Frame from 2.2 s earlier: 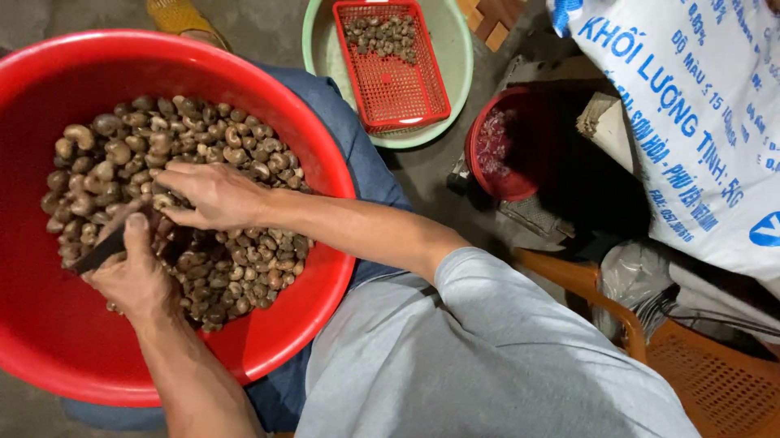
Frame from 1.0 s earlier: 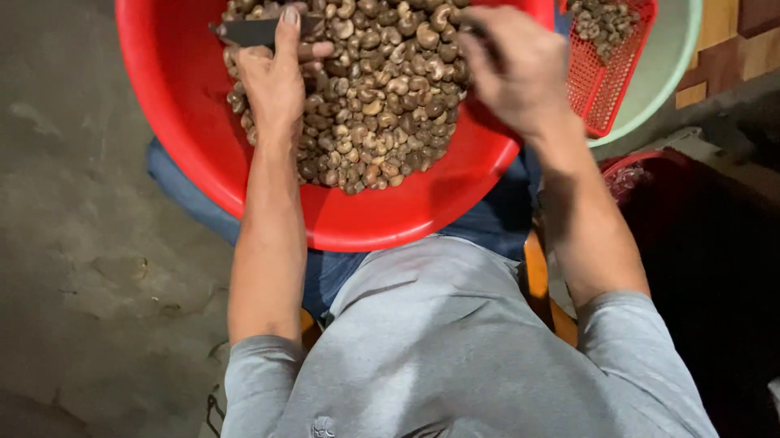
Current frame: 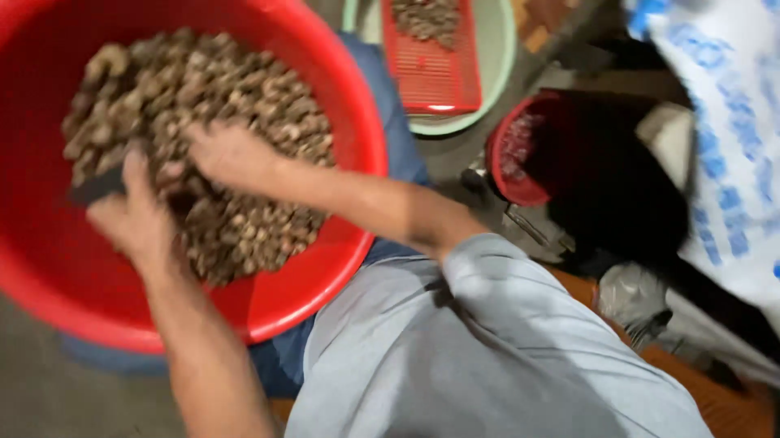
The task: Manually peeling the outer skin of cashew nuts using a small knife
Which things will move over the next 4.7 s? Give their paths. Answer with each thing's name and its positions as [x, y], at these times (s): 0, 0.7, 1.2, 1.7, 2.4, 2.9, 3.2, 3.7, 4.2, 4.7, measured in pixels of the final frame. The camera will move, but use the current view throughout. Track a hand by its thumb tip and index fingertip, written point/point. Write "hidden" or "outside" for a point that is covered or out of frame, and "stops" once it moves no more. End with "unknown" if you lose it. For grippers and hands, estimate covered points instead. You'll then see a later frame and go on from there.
small dark knife: [102, 185] [107, 188] [112, 183] [114, 182] [117, 182] [110, 184] [104, 189] [83, 185] [78, 192] [90, 193]
brown cashew nut: hidden hidden [175, 144] [171, 147] [176, 148] [173, 149] [177, 137] [423, 7] hidden hidden
left hand: [134, 154]/[127, 152] [142, 160]/[151, 161] [140, 156]/[148, 158] [143, 155]/[147, 146] [148, 156]/[147, 150] [141, 159]/[148, 161] [139, 156]/[145, 152] [108, 156]/[92, 152] [88, 155]/[127, 155] [119, 160]/[138, 163]
right hand: [205, 155]/[207, 155] [223, 159]/[195, 148] [178, 148]/[164, 137] [171, 159]/[155, 130] [173, 162]/[166, 134] [176, 165]/[169, 137] [178, 151]/[176, 140] [409, 12]/outside [199, 146]/[167, 131] [191, 160]/[171, 134]

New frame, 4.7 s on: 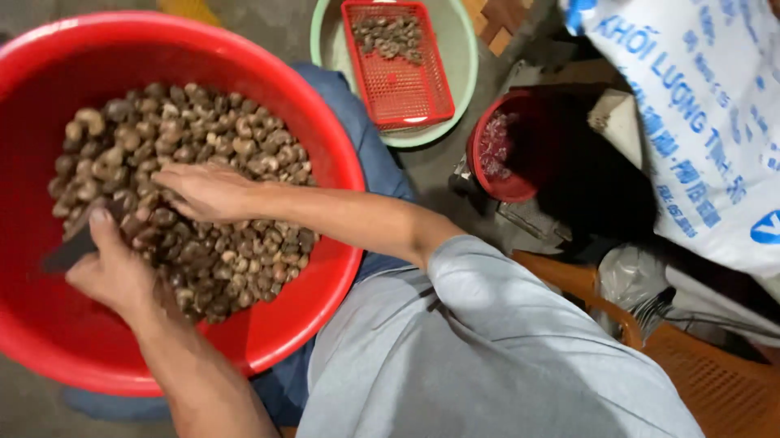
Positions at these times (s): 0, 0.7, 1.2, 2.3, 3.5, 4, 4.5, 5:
small dark knife: [76, 247] [101, 237] [98, 238] [80, 242] [89, 240] [90, 241] [90, 239] [101, 235]
brown cashew nut: hidden [145, 182] [149, 190] [275, 44] hidden hidden hidden hidden
brown cashew nut: hidden hidden hidden hidden hidden [152, 199] [156, 174] [153, 185]
left hand: [100, 212]/[120, 213] [127, 208]/[125, 197] [124, 209]/[121, 198] [112, 208]/[121, 205] [119, 208]/[126, 202] [124, 210]/[139, 204] [118, 210]/[116, 203] [131, 204]/[121, 195]
right hand: [174, 202]/[152, 180] [154, 185]/[135, 177] [155, 194]/[151, 158] [269, 56]/[263, 34] [188, 189]/[173, 183] [171, 202]/[162, 187] [157, 191]/[153, 154] [158, 194]/[142, 177]

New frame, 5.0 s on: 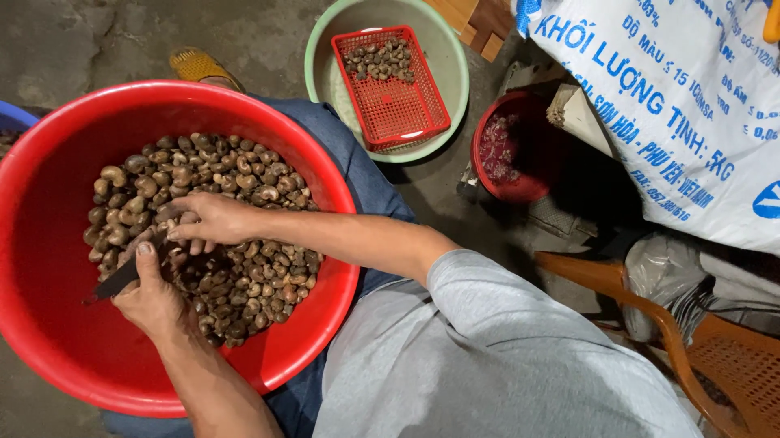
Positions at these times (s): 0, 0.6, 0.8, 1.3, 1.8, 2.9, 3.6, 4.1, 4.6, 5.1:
left hand: [146, 246]/[139, 238] [147, 246]/[145, 237] [140, 248]/[144, 237] [135, 248]/[142, 238] [134, 250]/[140, 242] [109, 260]/[112, 256] [134, 246]/[120, 245] [139, 251]/[143, 243] [148, 247]/[149, 239] [141, 251]/[144, 239]
right hand: [172, 233]/[159, 220] [171, 233]/[171, 195] [168, 235]/[169, 196] [168, 237]/[169, 196] [163, 237]/[167, 229] [176, 212]/[172, 209] [172, 230]/[170, 195] [175, 244]/[170, 202] [178, 245]/[176, 201] [166, 235]/[175, 236]

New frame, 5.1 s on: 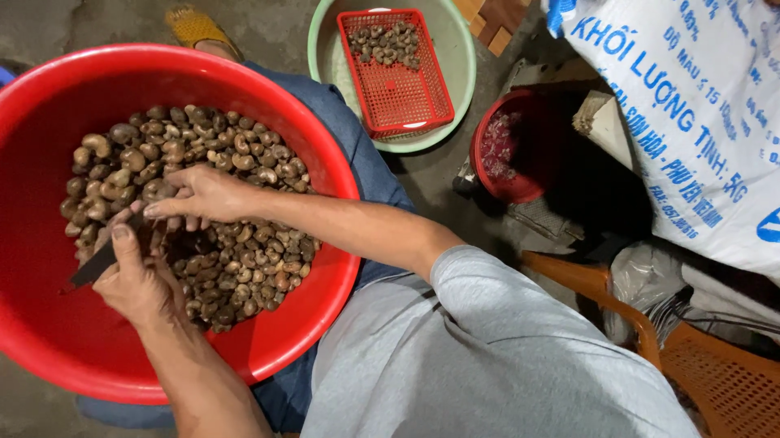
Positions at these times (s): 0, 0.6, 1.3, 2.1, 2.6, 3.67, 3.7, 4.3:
brown cashew nut: hidden hidden hidden hidden [166, 211] [257, 66] [277, 54] hidden
left hand: [124, 228]/[127, 215] [103, 230]/[112, 218] [105, 227]/[116, 229] [133, 218]/[124, 213] [137, 224]/[135, 215] [124, 226]/[125, 220] [126, 225]/[126, 219] [133, 227]/[134, 218]
right hand: [152, 213]/[162, 213] [260, 89]/[268, 76] [186, 136]/[183, 131] [170, 205]/[156, 183] [172, 223]/[160, 184] [260, 93]/[254, 51] [279, 79]/[276, 37] [366, 112]/[350, 84]

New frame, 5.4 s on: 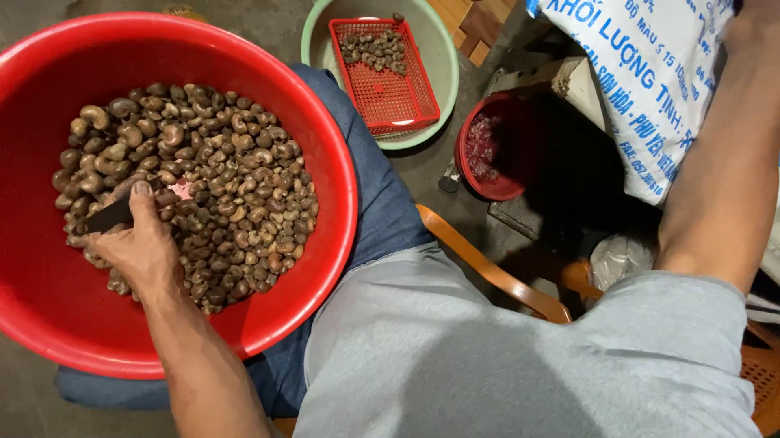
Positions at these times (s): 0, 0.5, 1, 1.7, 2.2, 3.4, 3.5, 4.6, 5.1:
right hand: [616, 49]/[666, 45] [649, 25]/[713, 18] [674, 2]/outside [226, 232]/[191, 226] [233, 206]/[205, 206] [161, 183]/[158, 182] [163, 182]/[159, 178] [166, 189]/[164, 183] [166, 185]/[159, 175]

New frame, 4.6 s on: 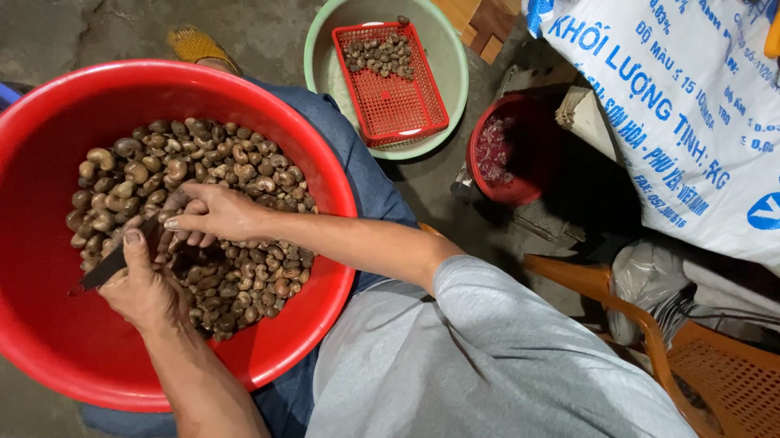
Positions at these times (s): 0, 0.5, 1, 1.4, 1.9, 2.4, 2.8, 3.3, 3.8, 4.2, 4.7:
brown cashew nut: [165, 219] [164, 217] [166, 219] [175, 176] hidden hidden hidden hidden hidden hidden hidden
brown cashew nut: hidden hidden hidden hidden hidden hidden [195, 223] [154, 217] [155, 213] [165, 211] [321, 69]
left hand: [135, 233]/[136, 223] [139, 229]/[137, 228] [137, 231]/[137, 221] [136, 225]/[115, 220] [117, 230]/[120, 223] [112, 236]/[134, 232] [116, 236]/[139, 228] [116, 232]/[121, 217] [121, 232]/[127, 221] [125, 232]/[131, 220] [125, 229]/[136, 218]
right hand: [171, 222]/[169, 215] [168, 221]/[163, 210] [175, 226]/[164, 210] [175, 192]/[171, 189] [286, 64]/[289, 54] [243, 195]/[197, 195] [199, 225]/[195, 217] [165, 214]/[157, 202] [168, 216]/[151, 196] [175, 214]/[153, 166] [305, 69]/[309, 40]

